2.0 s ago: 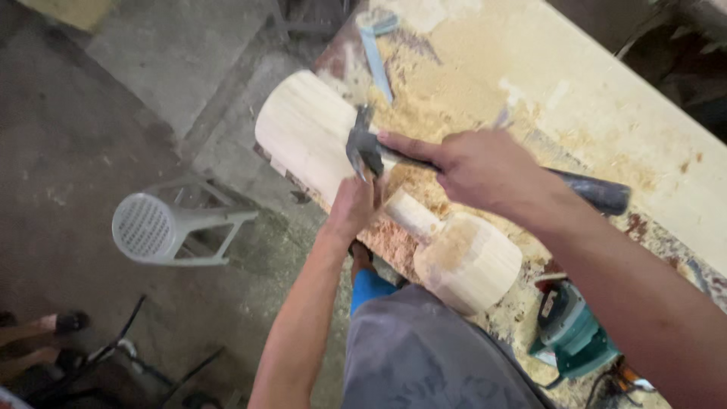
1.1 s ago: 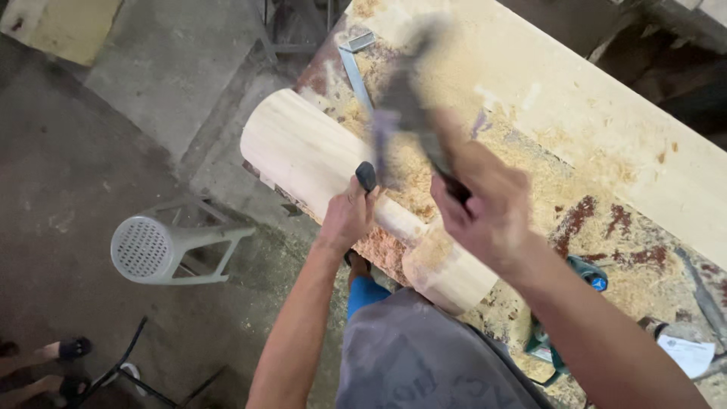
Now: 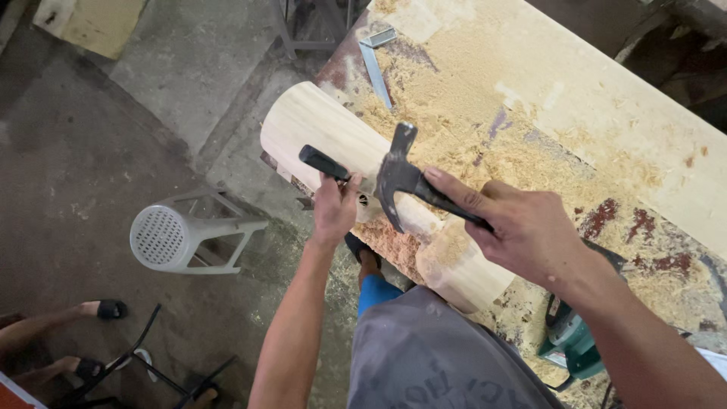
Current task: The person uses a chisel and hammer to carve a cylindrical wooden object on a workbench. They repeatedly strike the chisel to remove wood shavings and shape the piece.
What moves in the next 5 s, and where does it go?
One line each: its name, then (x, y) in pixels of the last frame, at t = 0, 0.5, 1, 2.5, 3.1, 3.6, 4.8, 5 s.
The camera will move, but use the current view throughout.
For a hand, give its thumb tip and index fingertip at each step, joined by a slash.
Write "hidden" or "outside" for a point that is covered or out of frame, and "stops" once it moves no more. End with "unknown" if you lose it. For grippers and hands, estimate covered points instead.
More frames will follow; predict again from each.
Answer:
black claw hammer: (471, 212) (408, 144) (346, 126) (440, 187) (429, 203) (462, 184) (445, 187) (406, 188)
black-handled chisel: (341, 175) (350, 178) (350, 176) (357, 215) (362, 207) (350, 186) (361, 187) (366, 186)
left hand: (358, 178)/(345, 170) (359, 185)/(345, 165) (360, 186)/(342, 166) (373, 204)/(367, 194) (371, 205)/(364, 189) (363, 193)/(359, 189) (369, 190)/(360, 170) (374, 188)/(374, 175)
right hand: (468, 223)/(428, 171) (417, 160)/(360, 103) (360, 148)/(302, 113) (414, 189)/(339, 183) (423, 211)/(362, 194) (461, 193)/(396, 156) (424, 180)/(348, 166) (400, 192)/(354, 165)

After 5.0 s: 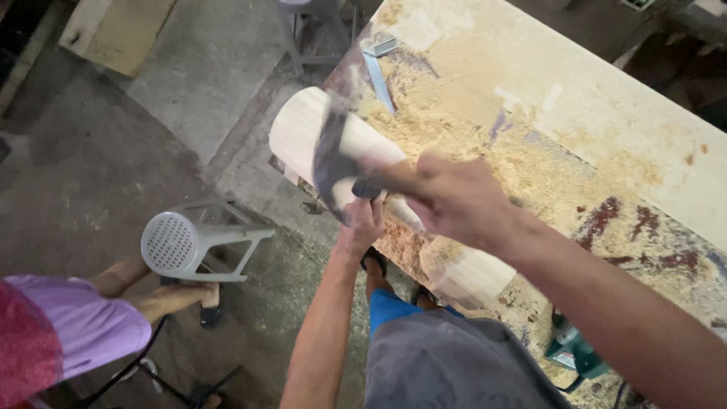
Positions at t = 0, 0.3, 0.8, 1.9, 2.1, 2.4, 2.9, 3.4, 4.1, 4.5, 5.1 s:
black claw hammer: (409, 187) (440, 202) (453, 212) (462, 200) (454, 208) (452, 216) (459, 208) (459, 207) (459, 220) (467, 233) (460, 231)
black-handled chisel: (373, 193) hidden hidden hidden (374, 219) (372, 215) (369, 210) (367, 205) hidden hidden hidden
left hand: (380, 195)/(380, 182) (375, 195)/(372, 182) (378, 197)/(378, 188) (377, 198)/(375, 202) (386, 198)/(392, 189) (383, 197)/(373, 185) (373, 195)/(375, 186) (375, 205)/(375, 190) (394, 211)/(391, 205) (386, 228)/(385, 204) (390, 225)/(388, 206)
right hand: (404, 191)/(360, 166) (418, 200)/(413, 166) (445, 220)/(383, 206) (455, 211)/(421, 169) (445, 218)/(408, 186) (444, 216)/(393, 195) (443, 215)/(390, 196) (441, 206)/(403, 172) (451, 232)/(418, 206) (458, 227)/(408, 222) (455, 226)/(411, 217)

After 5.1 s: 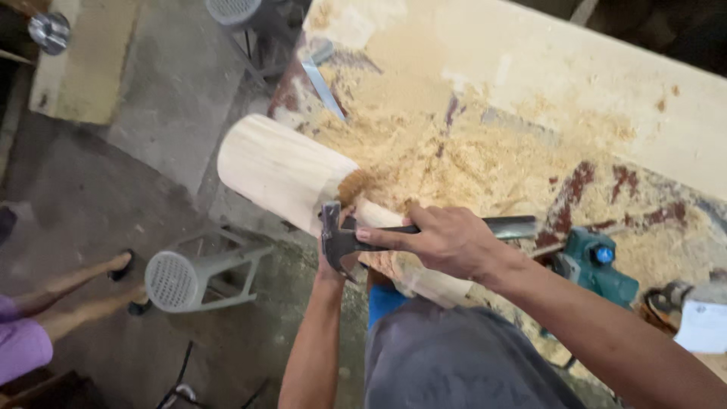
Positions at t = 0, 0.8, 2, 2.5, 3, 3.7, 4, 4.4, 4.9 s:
black claw hammer: (415, 235) (424, 204) (451, 226) (452, 212) (421, 197) (337, 181) (344, 170) (340, 175) (307, 176)
black-handled chisel: hidden hidden hidden (360, 244) (327, 207) (325, 199) (328, 199) (338, 201) (340, 204)
left hand: (370, 228)/(363, 210) (353, 202)/(355, 199) (362, 217)/(357, 192) (371, 237)/(368, 229) (338, 205)/(334, 211) (336, 201)/(330, 197) (337, 206)/(328, 194) (346, 207)/(339, 199) (347, 213)/(343, 205)
right hand: (413, 228)/(358, 233) (412, 217)/(371, 193) (430, 228)/(386, 210) (457, 224)/(427, 180) (421, 207)/(373, 183) (355, 182)/(281, 166) (332, 182)/(279, 182) (327, 185)/(274, 195) (316, 208)/(260, 216)

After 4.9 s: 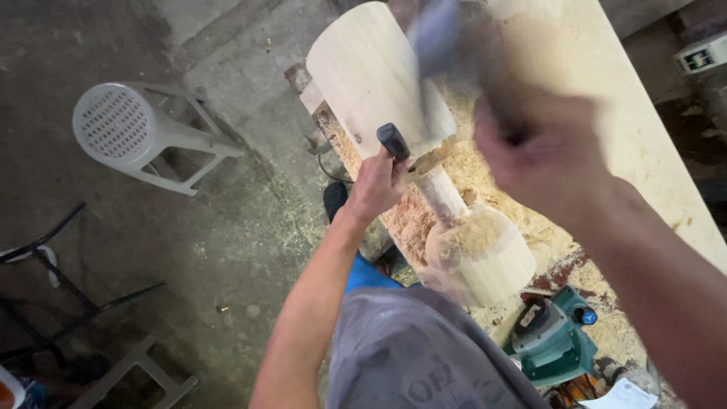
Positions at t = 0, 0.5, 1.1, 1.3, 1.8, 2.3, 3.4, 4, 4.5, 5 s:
black claw hammer: (505, 108) (514, 169) (523, 174) (538, 167) (527, 174) (540, 186) (505, 197) (518, 205) (528, 205) (465, 289)
black-handled chisel: (400, 153) (390, 170) (378, 189) (399, 159) (401, 170) hidden hidden hidden (390, 187) (397, 203)
left hand: (401, 166)/(401, 156) (399, 168)/(400, 155) (405, 181)/(410, 181) (408, 162)/(408, 158) (409, 171)/(408, 165) (403, 179)/(407, 164) (407, 182)/(407, 162) (407, 185)/(409, 164) (408, 190)/(408, 166) (401, 203)/(409, 179)
right hand: (471, 145)/(404, 108) (483, 174)/(408, 144) (515, 183)/(450, 126) (526, 176)/(468, 126) (505, 181)/(437, 152) (531, 207)/(531, 180) (486, 198)/(414, 177) (502, 207)/(427, 189) (523, 214)/(508, 180) (448, 281)/(413, 289)

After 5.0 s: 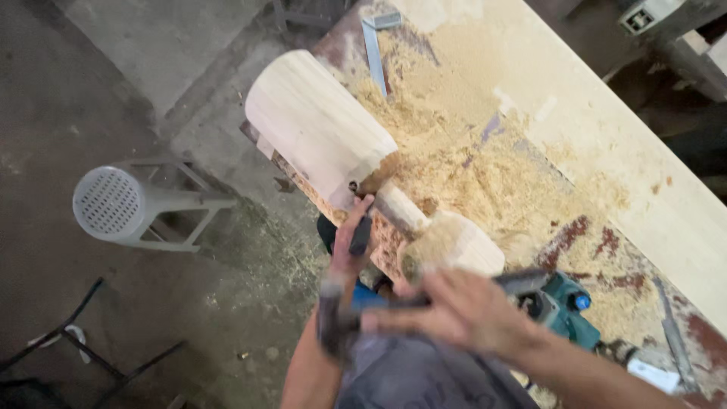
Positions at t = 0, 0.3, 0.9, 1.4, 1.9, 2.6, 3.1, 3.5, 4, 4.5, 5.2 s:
black claw hammer: (420, 302) (413, 328) (417, 318) (440, 273) (426, 283) (495, 253) (538, 257) (538, 257) (538, 257) (535, 261) (582, 221)
black-handled chisel: (362, 227) (356, 232) (358, 234) (359, 227) (355, 225) (352, 262) (238, 132) (260, 135) (284, 104) (253, 115) (344, 131)
carved wooden cylinder with narrow neck: (368, 176) (368, 176) (368, 176) (368, 176) (368, 176) (368, 176) (384, 192) (388, 189) (387, 196) (376, 186) (376, 186)
left hand: (367, 226)/(367, 202) (364, 223)/(367, 204) (363, 229)/(363, 208) (366, 228)/(366, 205) (358, 216)/(360, 197) (368, 253)/(372, 246) (250, 117)/(249, 120) (272, 123)/(278, 130) (298, 100)/(279, 110) (268, 108)/(273, 117) (359, 143)/(349, 132)
right hand: (398, 300)/(355, 321) (409, 316)/(361, 340) (413, 308)/(368, 327) (417, 282)/(377, 259) (423, 280)/(365, 289) (483, 265)/(496, 265) (509, 268)/(514, 262) (516, 288)/(492, 266) (493, 280)/(473, 273) (509, 277)/(535, 269) (553, 224)/(562, 225)

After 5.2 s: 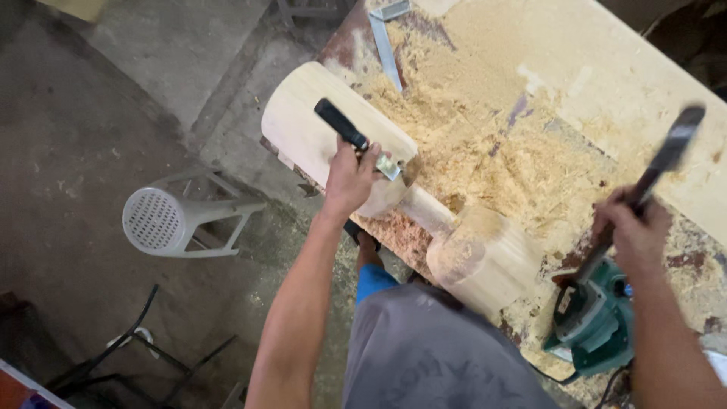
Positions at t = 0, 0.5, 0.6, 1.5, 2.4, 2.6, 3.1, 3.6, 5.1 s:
black claw hammer: (636, 199) (525, 108) (491, 100) (475, 106) (496, 126) (454, 90) (543, 158) (464, 114) (472, 144)
black-handled chisel: (359, 141) (368, 148) (367, 148) (378, 154) (390, 158) (387, 156) (449, 243) (356, 165) (369, 174)
left hand: (375, 151)/(364, 140) (382, 153)/(370, 143) (382, 155)/(370, 144) (386, 166)/(371, 145) (396, 173)/(373, 137) (397, 173)/(384, 148) (438, 242)/(428, 241) (373, 166)/(367, 162) (385, 179)/(352, 152)
right hand: (601, 204)/(612, 205) (507, 143)/(539, 117) (482, 139)/(502, 82) (453, 111)/(371, 96) (471, 127)/(382, 116) (447, 113)/(394, 39) (505, 162)/(445, 135) (462, 142)/(416, 72) (434, 149)/(348, 142)

